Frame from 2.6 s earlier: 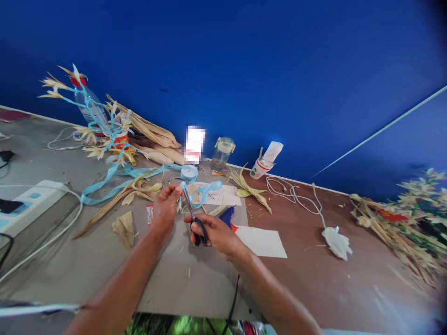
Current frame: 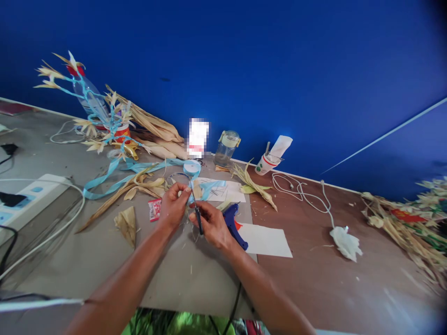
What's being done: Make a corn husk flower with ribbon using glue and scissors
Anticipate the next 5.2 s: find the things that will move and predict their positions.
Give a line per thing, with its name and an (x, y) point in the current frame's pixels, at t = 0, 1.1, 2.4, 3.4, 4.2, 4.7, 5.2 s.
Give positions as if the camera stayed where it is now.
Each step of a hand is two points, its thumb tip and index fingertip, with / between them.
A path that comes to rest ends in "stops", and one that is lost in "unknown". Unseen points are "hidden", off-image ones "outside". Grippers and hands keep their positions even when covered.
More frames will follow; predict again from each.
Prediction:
black-handled scissors: (197, 212) (203, 207) (217, 197) (198, 192) stops
blue hot glue gun: (232, 221) (232, 221) (232, 221) (232, 221) (225, 220) (227, 220) (240, 211)
right hand: (189, 215)/(187, 208) (195, 211)/(193, 211) (210, 195)/(213, 189) (209, 183)/(209, 172) (230, 218)/(229, 215) (228, 230)/(234, 224) (237, 218)/(235, 211)

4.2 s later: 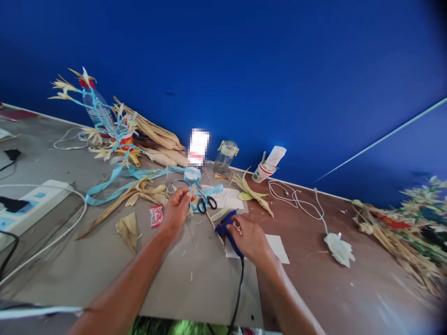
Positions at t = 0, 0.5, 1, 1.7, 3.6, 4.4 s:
blue hot glue gun: (226, 225) (227, 225) (241, 215) (221, 211) (222, 212) (234, 207)
left hand: (193, 192)/(194, 196) (195, 193)/(195, 202) (198, 195)/(197, 201) (199, 195)/(196, 203) (201, 197)/(197, 202) (202, 198)/(198, 203)
right hand: (230, 224)/(229, 221) (228, 236)/(233, 230) (237, 224)/(235, 217) (215, 221)/(213, 218) (217, 222)/(219, 229) (225, 216)/(224, 207)

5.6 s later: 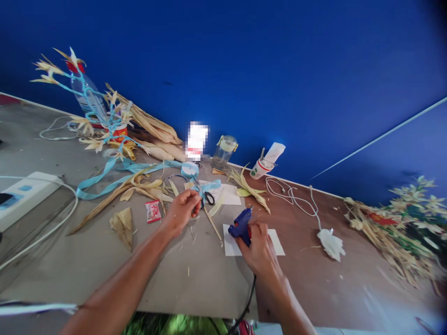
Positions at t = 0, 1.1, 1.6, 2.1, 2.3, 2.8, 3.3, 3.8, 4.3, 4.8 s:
blue hot glue gun: (242, 225) (224, 221) stops
thin stem with light blue ribbon: (200, 195) (208, 198) (205, 198) (205, 201) (205, 201) (206, 199) (206, 202) (203, 196) (204, 196) (204, 200)
left hand: (204, 196)/(199, 202) (210, 202)/(205, 207) (208, 199)/(203, 205) (209, 203)/(207, 205) (208, 199)/(207, 205) (209, 200)/(204, 203) (214, 205)/(208, 205) (205, 200)/(195, 190) (201, 197)/(198, 194) (190, 187)/(212, 190)
right hand: (239, 237)/(244, 231) (219, 195)/(213, 195) (210, 202)/(207, 198) (207, 198)/(207, 200) (210, 199)/(207, 203) (217, 195)/(214, 192) (208, 201)/(207, 200) (227, 186)/(222, 189) (223, 188)/(225, 194) (223, 189)/(223, 195)

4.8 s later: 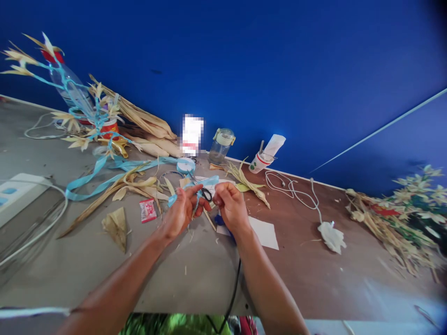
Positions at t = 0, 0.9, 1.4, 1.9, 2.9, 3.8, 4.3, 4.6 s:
thin stem with light blue ribbon: (198, 198) (197, 198) (199, 196) (202, 196) (203, 199) (207, 198) stops
left hand: (182, 185)/(207, 187) (185, 185)/(210, 198) (193, 192)/(205, 193) unknown
right hand: (218, 186)/(218, 192) (227, 178)/(228, 195) (202, 197)/(201, 204) (215, 189)/(207, 184) (205, 193)/(208, 198) (213, 189)/(212, 186) (215, 188)/(214, 186) (220, 184)/(218, 186)

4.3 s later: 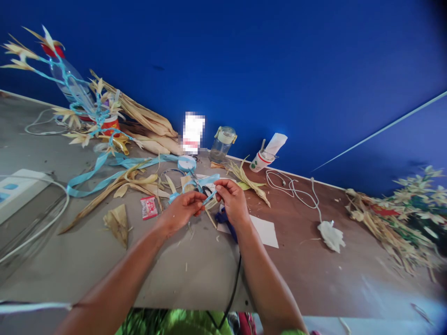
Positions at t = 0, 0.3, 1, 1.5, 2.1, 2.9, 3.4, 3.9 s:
left hand: (206, 204)/(207, 200) (205, 205)/(206, 201) (205, 203)/(206, 199) (203, 203)/(205, 200) (203, 202)/(207, 201) (205, 204)/(205, 199) (204, 199)/(201, 191) (205, 199)/(203, 192)
right hand: (216, 186)/(215, 184) (222, 182)/(219, 184) (213, 188)/(217, 195) (214, 188)/(213, 192) (214, 187)/(215, 193) (214, 184)/(215, 194) (216, 183)/(213, 188) (207, 192)/(208, 191)

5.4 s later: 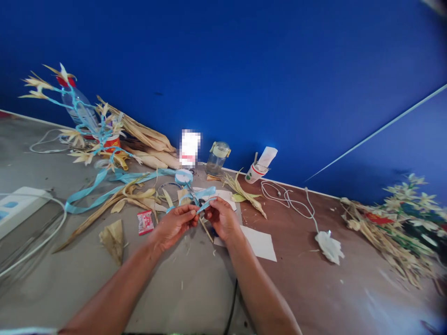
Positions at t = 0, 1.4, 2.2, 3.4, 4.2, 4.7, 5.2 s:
left hand: (199, 212)/(200, 211) (201, 220)/(200, 219) (200, 214)/(202, 210) (198, 209)/(196, 205) (202, 215)/(200, 213) (206, 226)/(205, 221) (203, 220)/(204, 217)
right hand: (209, 203)/(211, 205) (210, 205)/(210, 204) (211, 195)/(205, 205) (214, 200)/(214, 192) (208, 206)/(204, 205) (208, 206)/(205, 206) (201, 211)/(202, 211)

